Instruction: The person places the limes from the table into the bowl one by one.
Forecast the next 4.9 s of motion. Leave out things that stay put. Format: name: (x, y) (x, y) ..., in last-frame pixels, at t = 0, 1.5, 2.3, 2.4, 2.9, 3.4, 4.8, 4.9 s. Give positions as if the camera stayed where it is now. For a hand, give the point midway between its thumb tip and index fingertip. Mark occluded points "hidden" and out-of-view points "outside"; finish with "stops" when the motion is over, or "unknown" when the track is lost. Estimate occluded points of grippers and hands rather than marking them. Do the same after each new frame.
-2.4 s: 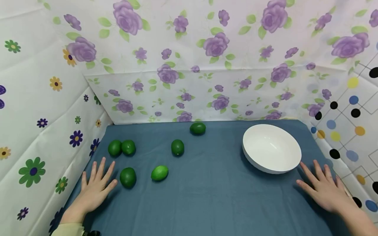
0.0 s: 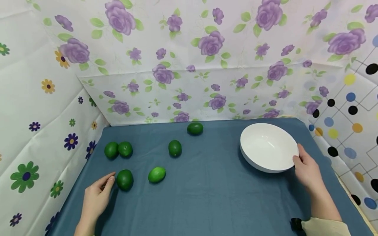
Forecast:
left hand: (115, 172) (118, 169) (120, 169) (121, 169) (122, 171) (124, 172) (126, 174) (126, 174)

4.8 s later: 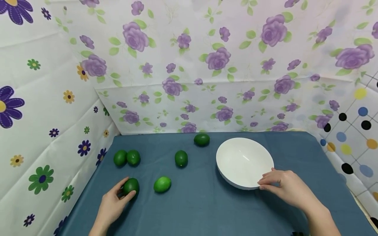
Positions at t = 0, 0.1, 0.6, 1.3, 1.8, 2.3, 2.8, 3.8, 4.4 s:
dark green lime: (131, 187) (131, 188) (132, 184) (143, 173) (166, 168) (187, 166) (205, 165) (229, 167) (240, 168)
left hand: (133, 181) (133, 181) (133, 177) (145, 169) (166, 166) (188, 164) (206, 164) (229, 165) (242, 165)

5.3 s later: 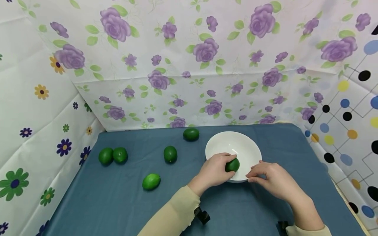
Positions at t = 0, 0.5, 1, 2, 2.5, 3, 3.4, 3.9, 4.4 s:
left hand: (233, 162) (234, 166) (234, 165) (234, 160) (219, 153) (181, 161) (160, 164) (156, 169) (157, 174)

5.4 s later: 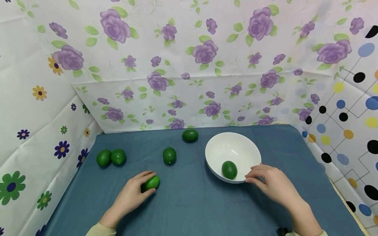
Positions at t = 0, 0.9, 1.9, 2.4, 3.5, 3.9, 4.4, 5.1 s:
bright green lime: (151, 183) (151, 184) (149, 185) (152, 182) (193, 167) (206, 165) (212, 161) (217, 160)
left hand: (156, 180) (156, 180) (155, 181) (157, 178) (196, 164) (209, 162) (214, 158) (220, 157)

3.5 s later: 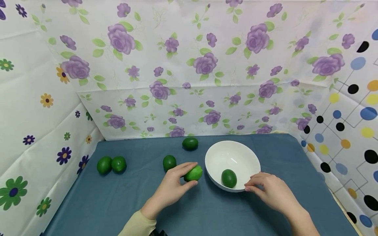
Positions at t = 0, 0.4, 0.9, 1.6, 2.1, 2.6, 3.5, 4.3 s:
bright green lime: (193, 173) (206, 171) (212, 168) (217, 166) (219, 168) (220, 169) (220, 171) (235, 164)
left hand: (196, 171) (209, 169) (214, 165) (219, 164) (222, 165) (222, 167) (220, 171) (221, 171)

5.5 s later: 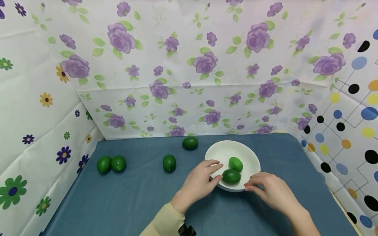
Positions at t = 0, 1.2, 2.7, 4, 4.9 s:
left hand: (220, 169) (178, 172) (110, 166) (103, 161) (104, 159)

